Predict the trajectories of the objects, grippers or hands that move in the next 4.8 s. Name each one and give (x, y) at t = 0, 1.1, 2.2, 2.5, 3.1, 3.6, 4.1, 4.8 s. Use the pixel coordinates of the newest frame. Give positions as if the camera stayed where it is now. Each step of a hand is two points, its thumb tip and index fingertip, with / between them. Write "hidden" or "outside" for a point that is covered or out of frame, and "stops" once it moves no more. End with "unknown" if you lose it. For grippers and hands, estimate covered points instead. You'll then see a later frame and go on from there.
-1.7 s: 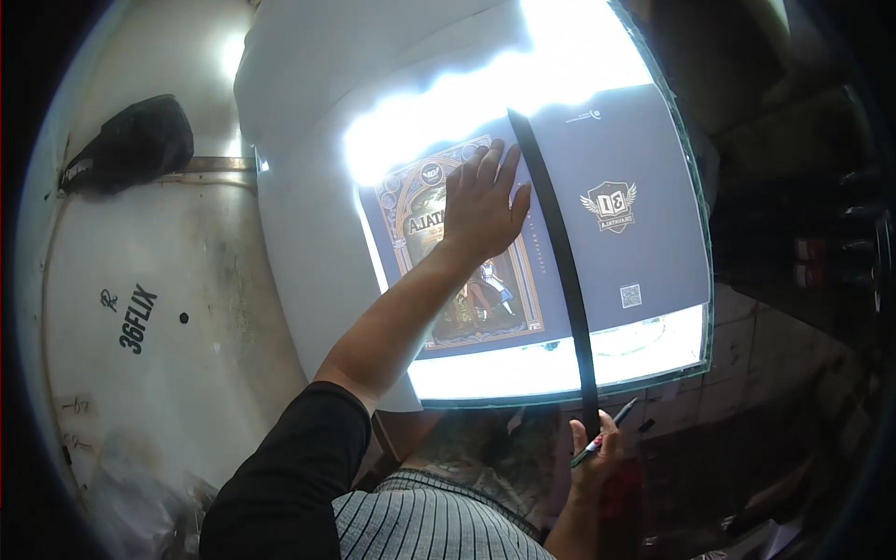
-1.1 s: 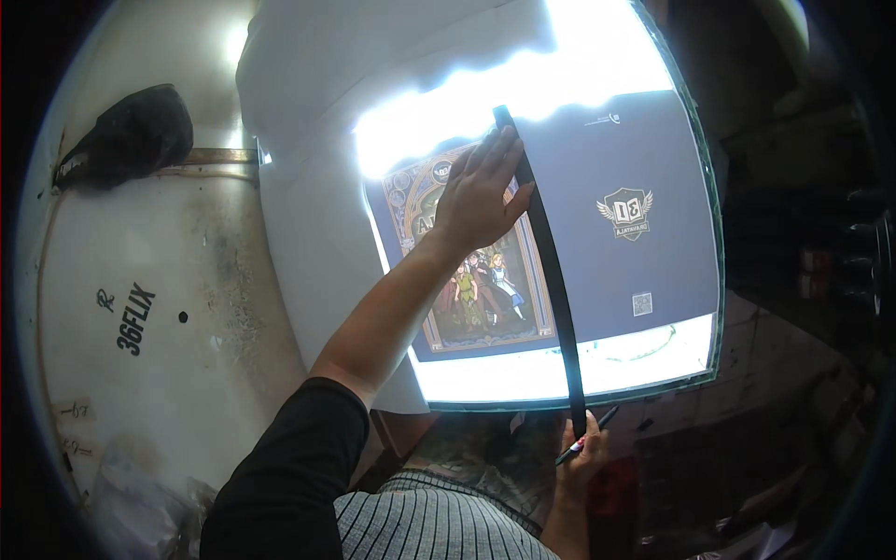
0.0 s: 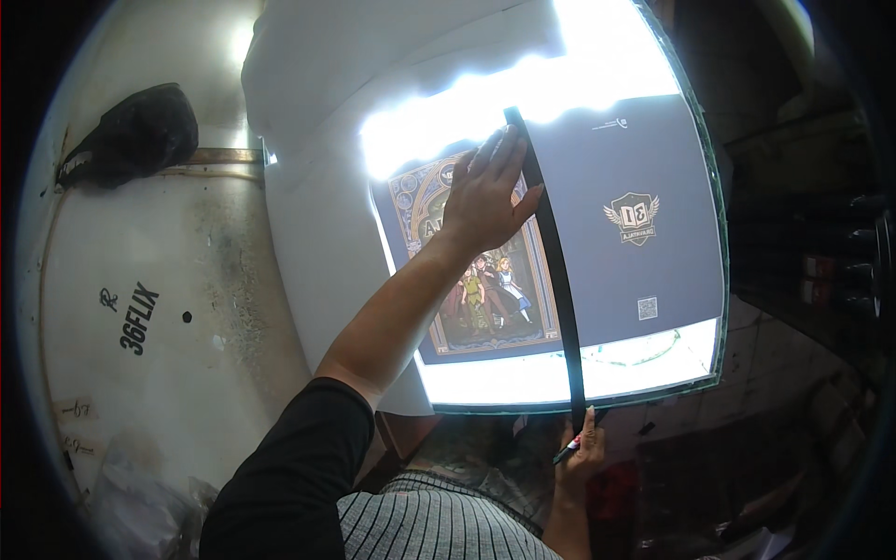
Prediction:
black pen with red label: (573, 445) (564, 448) (655, 433) (607, 143) (598, 146) (622, 434) (581, 419) (582, 418)
left hand: (538, 186)/(519, 136) (537, 248)/(515, 131) (547, 244)/(523, 126) (551, 243)/(526, 128) (556, 246)/(532, 131) (542, 242)/(519, 128) (540, 235)/(510, 126) (546, 223)/(508, 128)
right hand: (570, 422)/(592, 405) (561, 421)/(580, 403) (640, 410)/(655, 402) (569, 133)/(565, 126) (563, 142)/(568, 138) (610, 410)/(621, 404) (573, 412)/(580, 398) (570, 411)/(580, 399)

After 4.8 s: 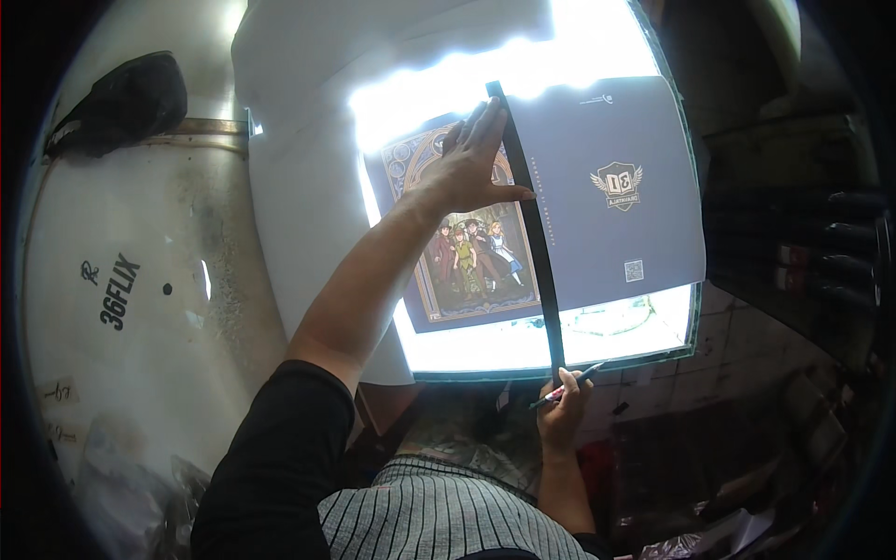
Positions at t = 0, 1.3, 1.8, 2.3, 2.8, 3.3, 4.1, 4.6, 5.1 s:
black pen with red label: (566, 386) (563, 387) (558, 390) (561, 389) (561, 389) (561, 389) (555, 111) (576, 204) (610, 361)
left hand: (532, 194)/(500, 104) (533, 197)/(504, 106) (521, 218)/(496, 104) (522, 218)/(497, 103) (516, 216)/(501, 99) (517, 216)/(502, 102) (533, 217)/(509, 107) (534, 218)/(509, 106) (532, 206)/(501, 101)
right hand: (553, 380)/(563, 366) (551, 382)/(559, 365) (549, 381)/(554, 368) (554, 382)/(560, 371) (553, 381)/(558, 370) (552, 381)/(557, 370) (528, 95)/(536, 94) (561, 192)/(564, 186) (564, 359)/(596, 341)

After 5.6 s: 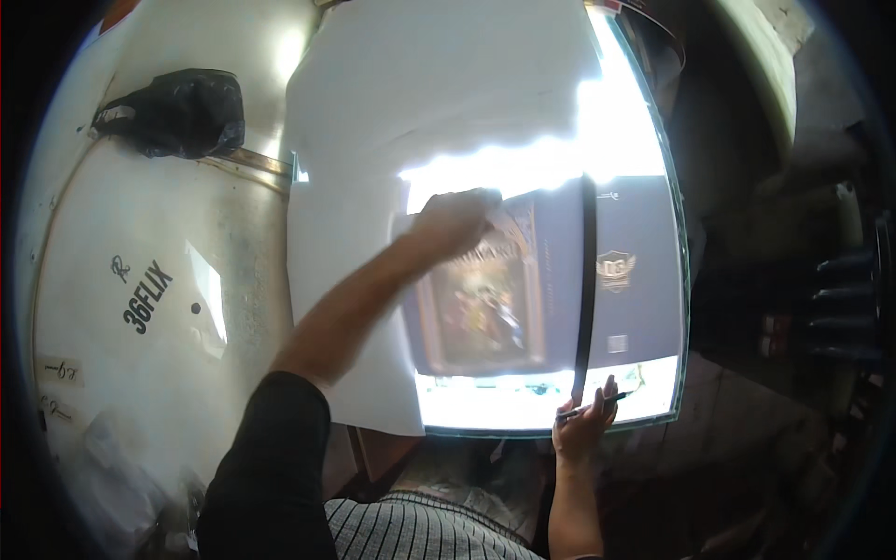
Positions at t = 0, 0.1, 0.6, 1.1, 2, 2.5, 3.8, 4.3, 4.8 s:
long dark metal ruler: (588, 290) (591, 282) (591, 287) (599, 288) (604, 307) (597, 293) (626, 268) (634, 264) (638, 260)
black pen with red label: (592, 406) (588, 403) (592, 404) (597, 406) (623, 435) (613, 412) (641, 393) (648, 391) (652, 394)
printed book cover sheet: (549, 277) (495, 220) (442, 84) hidden hidden hidden hidden hidden hidden
stack of large white sheets: (350, 273) (350, 273) (350, 273) (378, 325) (494, 311) (492, 303) (427, 337) (409, 332) (412, 317)
left hand: (493, 228)/(490, 201) (448, 141)/(452, 112) (445, 107)/(415, 82) (437, 337)/(417, 299) (581, 256)/(574, 222) (576, 239)/(574, 200) (353, 315)/(322, 300) (295, 332)/(284, 340) (298, 384)/(305, 379)
right hand: (575, 397)/(600, 382) (571, 396)/(594, 379) (576, 397)/(595, 379) (582, 397)/(598, 379) (589, 426)/(609, 420) (595, 401)/(611, 394) (617, 392)/(637, 381) (628, 388)/(647, 378) (625, 395)/(644, 389)

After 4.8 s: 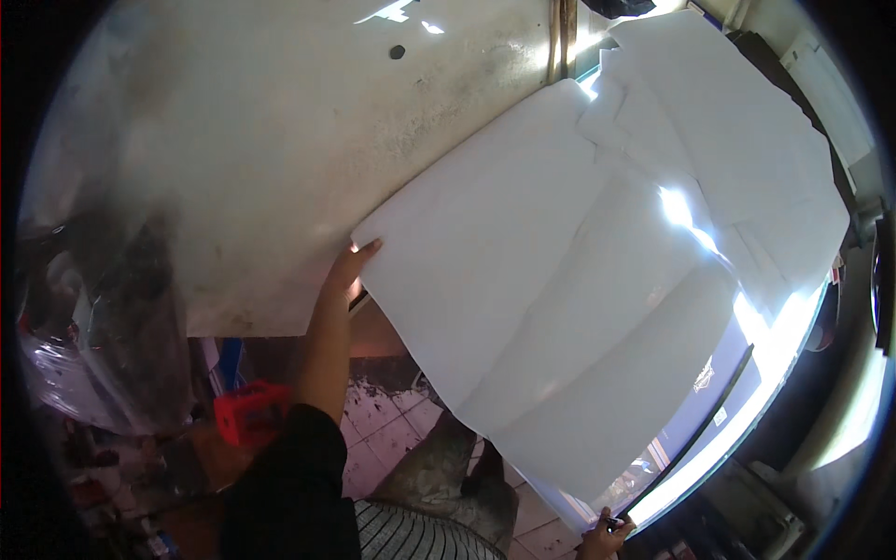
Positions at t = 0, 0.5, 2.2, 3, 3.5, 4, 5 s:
long dark metal ruler: (703, 431) (697, 438) (680, 447) (655, 434) (738, 432) (750, 454) (750, 454)
black pen with red label: (616, 524) (614, 515) (614, 492) (600, 489) (684, 466) (679, 451) (673, 446)
stack of large white sheets: (553, 301) (557, 310) (547, 288) (582, 377) (610, 360) (605, 392) (588, 389)
printed book cover sheet: hidden hidden hidden hidden (530, 264) (521, 302) (468, 268)
left hand: (371, 231)/(372, 231) (362, 276)/(373, 277) (380, 256)/(379, 231) (468, 398)/(478, 384) (462, 286)/(467, 289) (473, 301)/(449, 269) (388, 213)/(392, 201)
right hand: (603, 508)/(610, 515) (607, 499)/(620, 505) (603, 480)/(616, 482) (587, 481)/(606, 476) (675, 453)/(688, 456) (666, 434)/(697, 435) (653, 430)/(691, 425)

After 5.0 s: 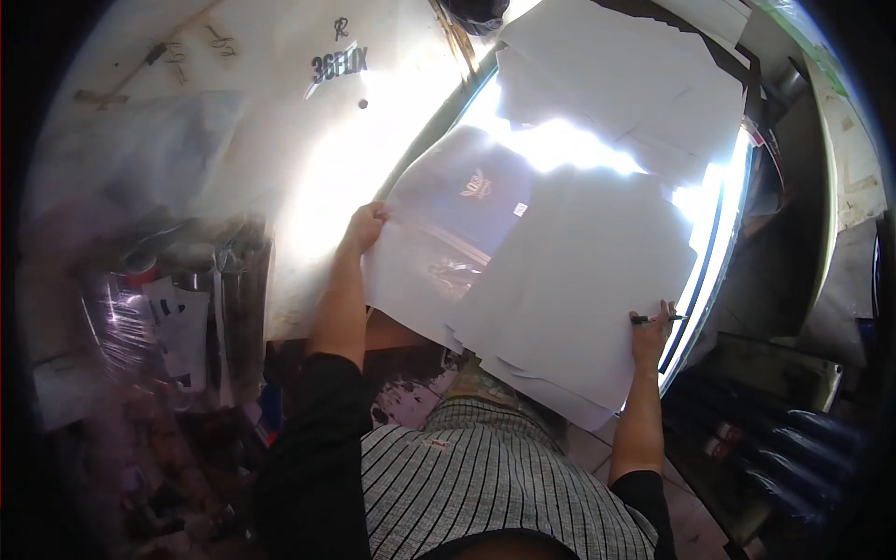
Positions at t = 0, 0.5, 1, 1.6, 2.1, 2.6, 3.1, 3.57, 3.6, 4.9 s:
black pen with red label: (657, 319) (604, 318) (660, 329) (661, 329) (646, 328) (617, 290) (672, 324) (710, 344) (718, 345) (641, 328)
stack of large white sheets: (567, 294) (576, 322) (587, 298) (591, 287) (590, 281) (546, 280) (575, 185) (612, 280) (620, 277) (593, 263)
printed book cover sheet: (448, 231) (354, 216) (597, 292) hidden hidden hidden hidden hidden hidden hidden
left hand: (384, 208)/(385, 201) (480, 235)/(477, 241) (522, 249)/(493, 219) (549, 264)/(529, 263) (555, 286)/(552, 268) (491, 277)/(482, 263) (492, 260)/(485, 244) (511, 254)/(492, 227) (514, 250)/(493, 223) (521, 272)/(519, 268)
right hand: (633, 311)/(664, 297) (551, 320)/(608, 276) (646, 317)/(668, 311) (638, 317)/(668, 315) (619, 321)/(651, 314) (596, 295)/(614, 287) (646, 302)/(667, 294) (689, 311)/(712, 314) (697, 308)/(719, 317) (632, 319)/(641, 309)

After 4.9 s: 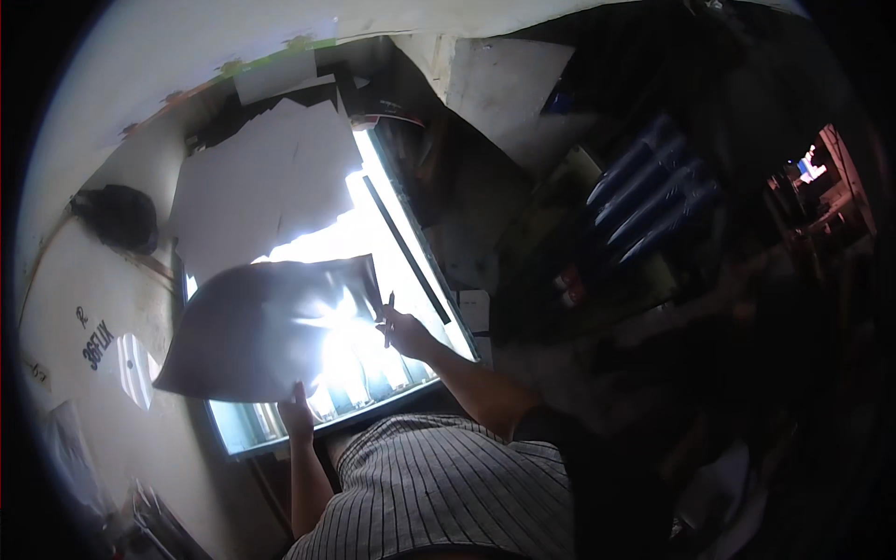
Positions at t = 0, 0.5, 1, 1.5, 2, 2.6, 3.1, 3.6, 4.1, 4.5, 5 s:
long dark metal ruler: (406, 248) (406, 248) (406, 248) (412, 224) (416, 217) (400, 272) (385, 288) (458, 271) (498, 267) (394, 282) (385, 279)
black pen with red label: (388, 319) (298, 348) (440, 286) (467, 270) (471, 270) (475, 324) (466, 335) (517, 334) (539, 347) (468, 343) (461, 340)
stack of large white sheets: (280, 329) (213, 329) (233, 356) (252, 331) (263, 333) stops
printed book cover sheet: hidden hidden hidden hidden (311, 354) (337, 336) (347, 337) (345, 330) (366, 285) (348, 302) (349, 311)
left hand: (295, 379)/(296, 378) (213, 404)/(201, 404) (224, 414)/(210, 416) (290, 374)/(265, 365) (374, 375)/(340, 355) (381, 305)/(365, 284) (360, 291)/(351, 270) (372, 319)/(390, 277) (347, 249)/(341, 251) (317, 319)/(278, 318) (369, 315)/(345, 296)
right hand: (375, 322)/(374, 311) (292, 350)/(286, 339) (423, 286)/(434, 263) (457, 264)/(466, 255) (461, 264)/(468, 257) (459, 323)/(464, 309) (445, 345)/(451, 327) (496, 331)/(505, 318) (521, 337)/(533, 333) (449, 347)/(457, 334) (443, 352)/(445, 332)

